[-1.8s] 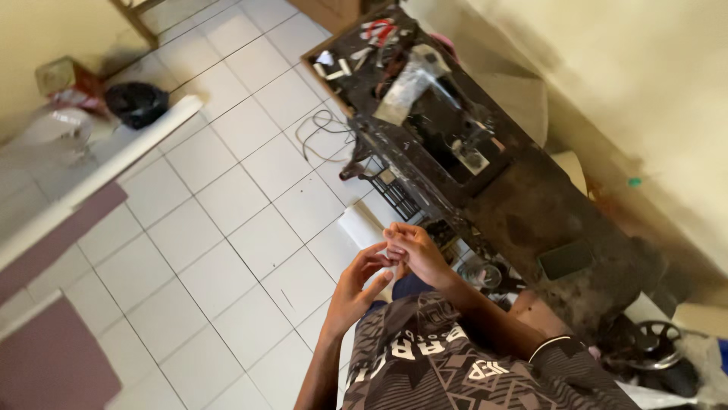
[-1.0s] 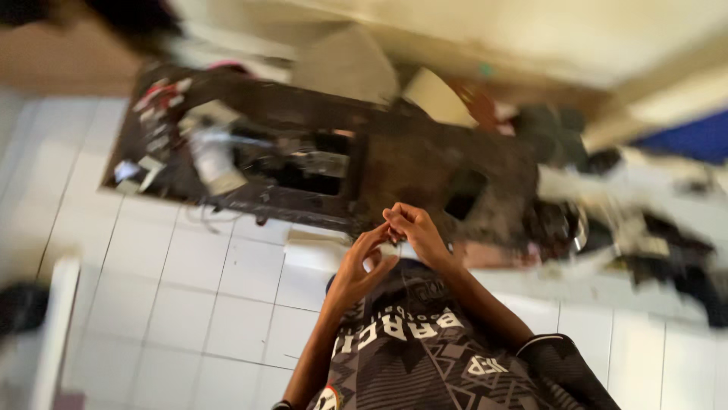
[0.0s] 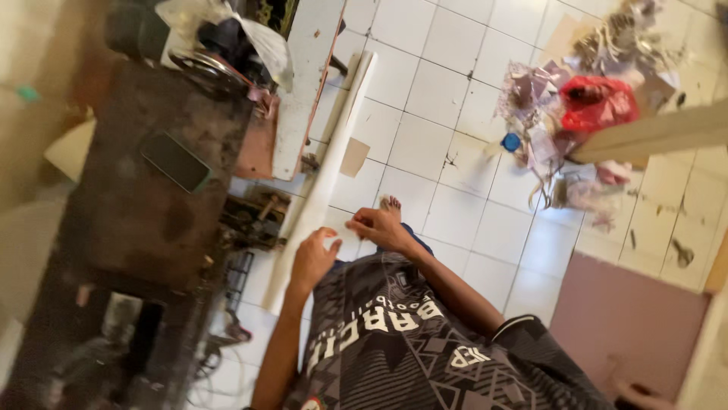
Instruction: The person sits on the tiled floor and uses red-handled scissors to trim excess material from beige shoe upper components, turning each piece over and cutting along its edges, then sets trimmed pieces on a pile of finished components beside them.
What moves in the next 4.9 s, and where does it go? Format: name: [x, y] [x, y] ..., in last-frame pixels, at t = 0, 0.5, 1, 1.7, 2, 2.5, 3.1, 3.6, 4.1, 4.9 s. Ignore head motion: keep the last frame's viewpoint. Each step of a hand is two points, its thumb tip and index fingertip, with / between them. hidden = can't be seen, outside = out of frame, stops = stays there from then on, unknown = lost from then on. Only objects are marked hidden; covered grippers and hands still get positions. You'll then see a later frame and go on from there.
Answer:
heart-shaped grey cushion: [25, 251] [25, 251] [25, 251] [25, 251] [25, 251] [25, 251] [25, 251] [25, 251] [25, 251] [101, 224]
left hand: [342, 238]/[335, 230] [364, 296]/[361, 302] [401, 358]/[402, 355] outside outside outside outside outside outside [55, 254]/[57, 244]
right hand: [351, 225]/[356, 229] [416, 180]/[420, 175] [340, 280]/[339, 279] outside outside outside outside outside outside outside/[19, 363]

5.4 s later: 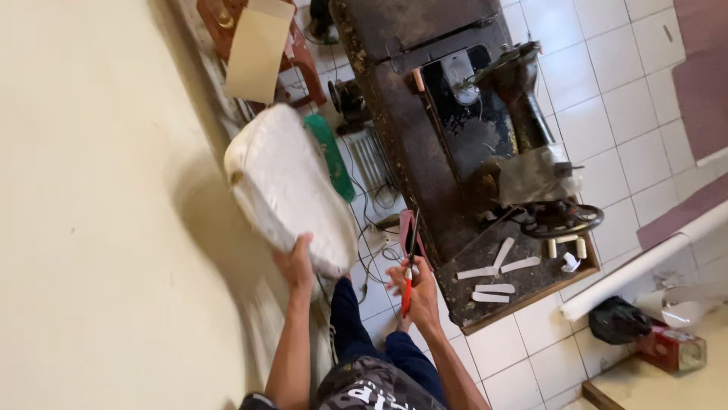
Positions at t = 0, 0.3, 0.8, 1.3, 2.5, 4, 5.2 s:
red-handled scissors: [408, 277] [456, 297] outside hidden outside outside outside
heart-shaped grey cushion: [291, 190] [311, 183] [675, 370] [723, 355] outside outside outside
left hand: [307, 228]/[285, 215] [295, 291]/[278, 259] [594, 361]/[567, 311] outside outside outside outside
right hand: [392, 268]/[401, 262] [436, 281]/[444, 271] [639, 384]/[639, 374] [687, 393]/[682, 384] outside outside outside

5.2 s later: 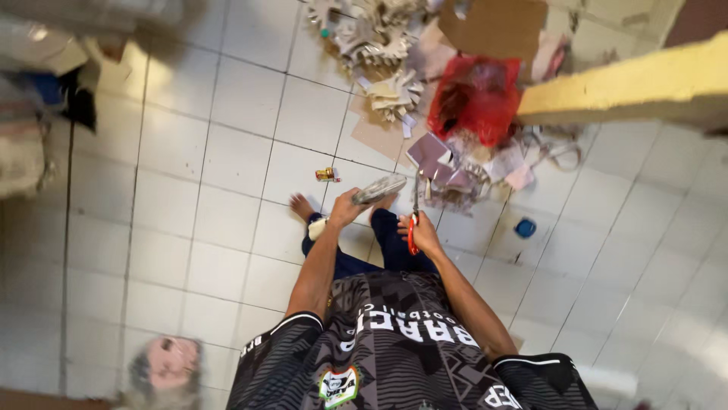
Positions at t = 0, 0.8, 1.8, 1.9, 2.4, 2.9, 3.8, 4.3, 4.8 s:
red-handled scissors: [414, 219] [327, 208] [330, 142] [325, 138] [357, 138] [356, 112] [366, 139] [371, 129] [428, 153]
heart-shaped grey cushion: [379, 190] [326, 131] stops
small bottle with green cap: [326, 36] [326, 36] [326, 36] [326, 36] [326, 36] [326, 36] [326, 36] [324, 50] [429, 138]
left hand: [379, 199]/[369, 189] [258, 168]/[254, 160] [278, 76]/[280, 77] [266, 77]/[267, 77] [314, 103]/[312, 103] [347, 101]/[350, 97] [346, 85]/[331, 66] [336, 56]/[320, 41] [427, 148]/[434, 138]
right hand: [395, 208]/[401, 211] [318, 183]/[322, 192] [334, 117]/[329, 134] [325, 119]/[321, 135] [347, 133]/[359, 141] [354, 119]/[362, 109] [363, 142]/[369, 137] [362, 129]/[374, 129] [423, 151]/[437, 149]

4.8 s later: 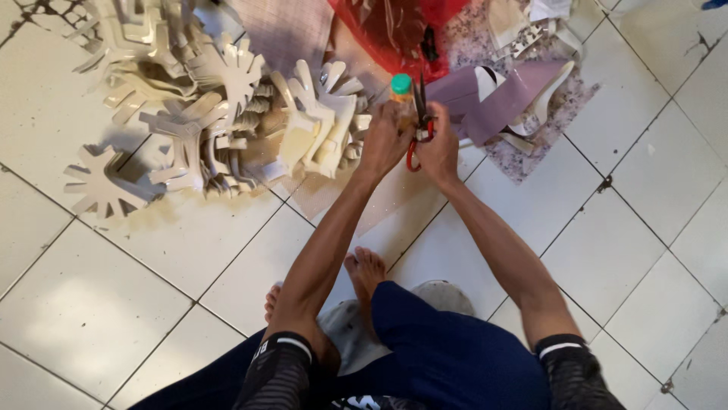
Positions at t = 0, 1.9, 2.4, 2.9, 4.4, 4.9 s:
red-handled scissors: [421, 123] [468, 186] [356, 172] [356, 171] [368, 342] [390, 291]
small bottle with green cap: [402, 105] [421, 95] stops
beige shoe upper piece with strap: [300, 134] [300, 134] [301, 129] [292, 136] [323, 314] [340, 314]
right hand: [412, 131]/[425, 102] [444, 203]/[452, 182] [349, 173]/[347, 142] [349, 165]/[349, 139] [389, 349]/[357, 348] [367, 319]/[367, 289]

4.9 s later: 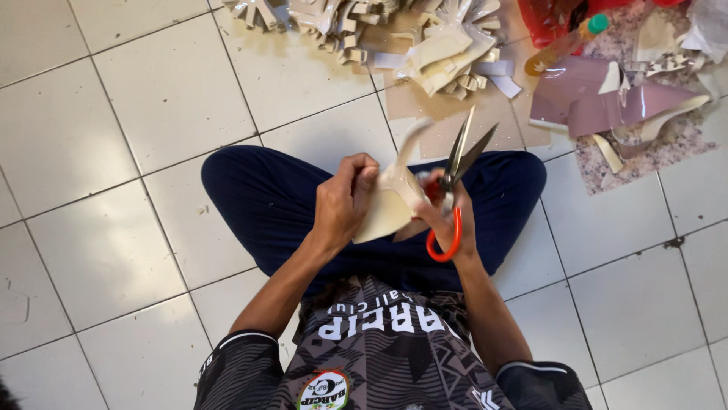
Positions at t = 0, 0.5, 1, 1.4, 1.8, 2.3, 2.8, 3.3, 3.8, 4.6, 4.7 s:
red-handled scissors: [450, 191] [458, 167] [423, 193] [452, 212] [503, 268] [473, 282] [495, 253] [501, 254] [435, 215] [424, 213] [428, 209]
beige shoe upper piece with strap: [389, 199] [382, 144] [384, 161] [411, 163] [484, 189] [475, 182] [479, 194] [473, 194] [384, 118] [363, 124] [382, 136]
left hand: [376, 168]/[371, 160] [363, 162]/[361, 144] [376, 168]/[374, 149] [401, 173]/[400, 156] [477, 224]/[482, 218] [481, 206]/[473, 204] [487, 183]/[490, 175] [468, 221]/[455, 195] [407, 144]/[403, 130] [392, 150]/[391, 142] [404, 159]/[405, 154]
right hand: [419, 203]/[427, 185] [435, 162]/[447, 153] [403, 211]/[431, 183] [428, 215]/[449, 194] [518, 266]/[486, 259] [505, 280]/[456, 280] [527, 251]/[475, 252] [531, 261]/[484, 244] [435, 218]/[418, 216] [426, 225]/[407, 217] [434, 219]/[408, 208]

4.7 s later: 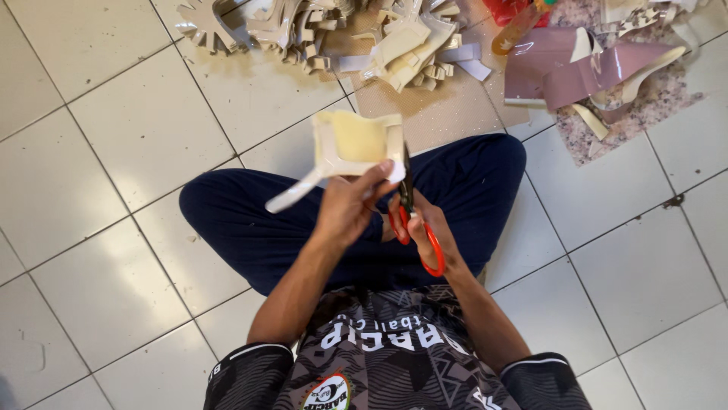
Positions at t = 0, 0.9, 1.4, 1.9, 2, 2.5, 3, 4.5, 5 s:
red-handled scissors: [412, 212] [411, 213] [398, 217] [401, 213] [402, 212] [401, 215] [397, 218] [390, 213] [397, 219]
beige shoe upper piece with strap: [356, 145] [352, 121] [361, 104] [370, 132] [371, 132] [372, 136] [371, 114] [369, 128] [372, 133]
left hand: [382, 164]/[384, 159] [356, 164]/[365, 154] [341, 137]/[335, 94] [353, 154]/[352, 105] [353, 155]/[354, 106] [357, 162]/[358, 116] [344, 143]/[350, 128] [342, 138]/[339, 130] [346, 150]/[338, 117]
right hand: [417, 222]/[394, 213] [420, 220]/[399, 222] [398, 222]/[386, 225] [395, 225]/[388, 219] [395, 224]/[391, 221] [392, 226]/[397, 232] [391, 225]/[384, 223] [386, 216]/[377, 219] [390, 214]/[382, 222]

